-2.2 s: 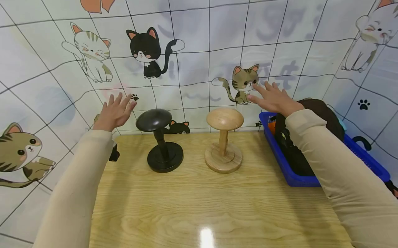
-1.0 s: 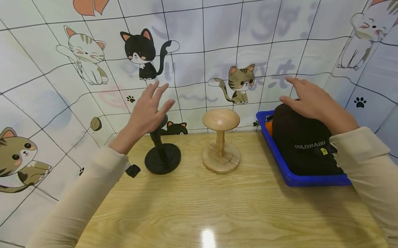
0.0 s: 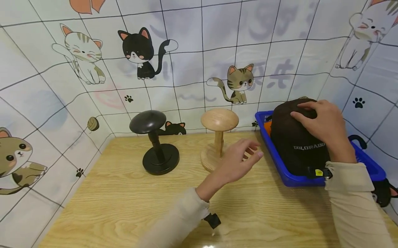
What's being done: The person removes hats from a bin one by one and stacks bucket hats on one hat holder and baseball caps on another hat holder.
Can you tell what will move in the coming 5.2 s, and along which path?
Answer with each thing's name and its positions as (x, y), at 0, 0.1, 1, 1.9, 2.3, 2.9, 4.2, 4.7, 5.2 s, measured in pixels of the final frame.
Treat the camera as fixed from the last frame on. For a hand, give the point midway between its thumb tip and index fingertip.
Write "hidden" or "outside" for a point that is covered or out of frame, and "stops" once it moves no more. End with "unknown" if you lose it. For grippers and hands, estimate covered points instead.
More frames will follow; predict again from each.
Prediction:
brown Colorado baseball cap: (301, 136) (301, 136) (302, 136) (309, 126) (300, 127) (274, 125) (247, 121) (235, 120) (225, 126)
left hand: (264, 150) (271, 155) (288, 164) (277, 150) (273, 138) (255, 122) (223, 109) (211, 107) (203, 109)
right hand: (299, 109) (298, 109) (319, 103) (348, 88) (338, 88) (315, 96) unknown

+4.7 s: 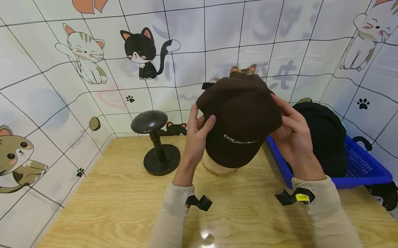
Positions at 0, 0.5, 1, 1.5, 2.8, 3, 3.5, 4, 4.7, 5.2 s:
brown Colorado baseball cap: (238, 119) (227, 126) (221, 132) (221, 134) (222, 138) (223, 139) (223, 141) (222, 144) stops
left hand: (214, 107) (205, 109) (199, 112) (199, 115) (200, 123) (200, 123) (202, 129) (202, 133) (198, 135) (198, 133)
right hand: (277, 104) (261, 110) (251, 115) (249, 119) (247, 123) (247, 124) (247, 128) (248, 131) (247, 130) (253, 122)

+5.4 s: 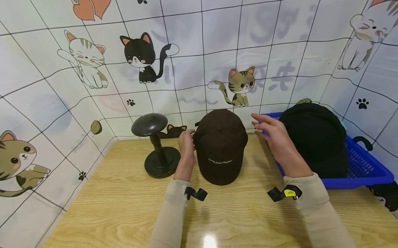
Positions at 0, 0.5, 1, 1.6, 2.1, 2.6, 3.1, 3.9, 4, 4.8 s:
black baseball cap: (313, 140) (313, 140) (313, 140) (308, 141) (308, 140) (312, 137) (317, 131) (308, 136) (307, 138) (307, 150)
left hand: (196, 130) (201, 119) (251, 134) (292, 165) (295, 169) (295, 169) (294, 169) (289, 165) (287, 163) (281, 157)
right hand: (257, 118) (294, 107) (306, 114) (313, 118) (316, 115) (337, 104) (362, 94) (338, 98) (334, 101) (326, 113)

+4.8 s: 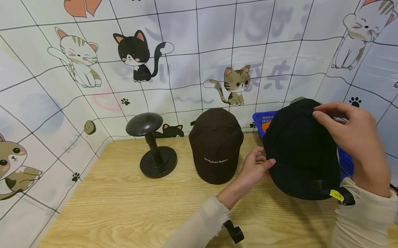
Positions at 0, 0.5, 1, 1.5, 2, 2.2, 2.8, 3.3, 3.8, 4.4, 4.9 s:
black baseball cap: (302, 149) (301, 150) (304, 151) (306, 143) (288, 138) (270, 138) (224, 135) (188, 130) (153, 125) (141, 128) (142, 134)
left hand: (276, 155) (274, 153) (275, 152) (277, 149) (258, 140) (241, 139) (196, 139) (161, 132) (128, 125) (119, 128) (120, 132)

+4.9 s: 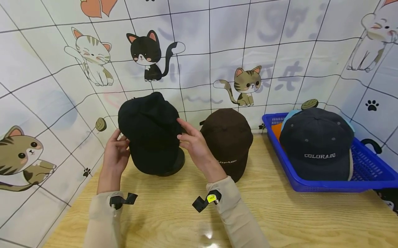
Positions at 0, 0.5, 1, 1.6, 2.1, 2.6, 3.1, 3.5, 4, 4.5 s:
black baseball cap: (152, 133) (154, 137) (156, 141) (158, 144) stops
left hand: (131, 130) (134, 136) (138, 141) (141, 144) (142, 145) (142, 145) (139, 145) (138, 146) (141, 149) (139, 146)
right hand: (180, 126) (180, 129) (181, 132) (182, 134) (183, 136) stops

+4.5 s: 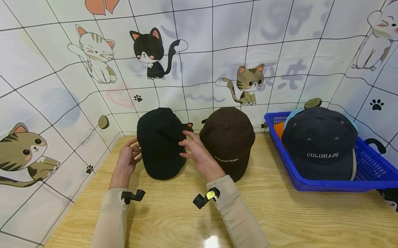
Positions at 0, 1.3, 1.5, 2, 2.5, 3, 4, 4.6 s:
navy Colorado baseball cap: (320, 143) (320, 143) (320, 143) (320, 144) (320, 143) (320, 141) (326, 133) (305, 150)
left hand: (141, 144) (194, 138) (232, 156) (294, 169) (304, 164) (302, 164) (289, 148) (279, 137)
right hand: (183, 137) (262, 110) (289, 108) (322, 111) (324, 117) (330, 112) (364, 87) (328, 109)

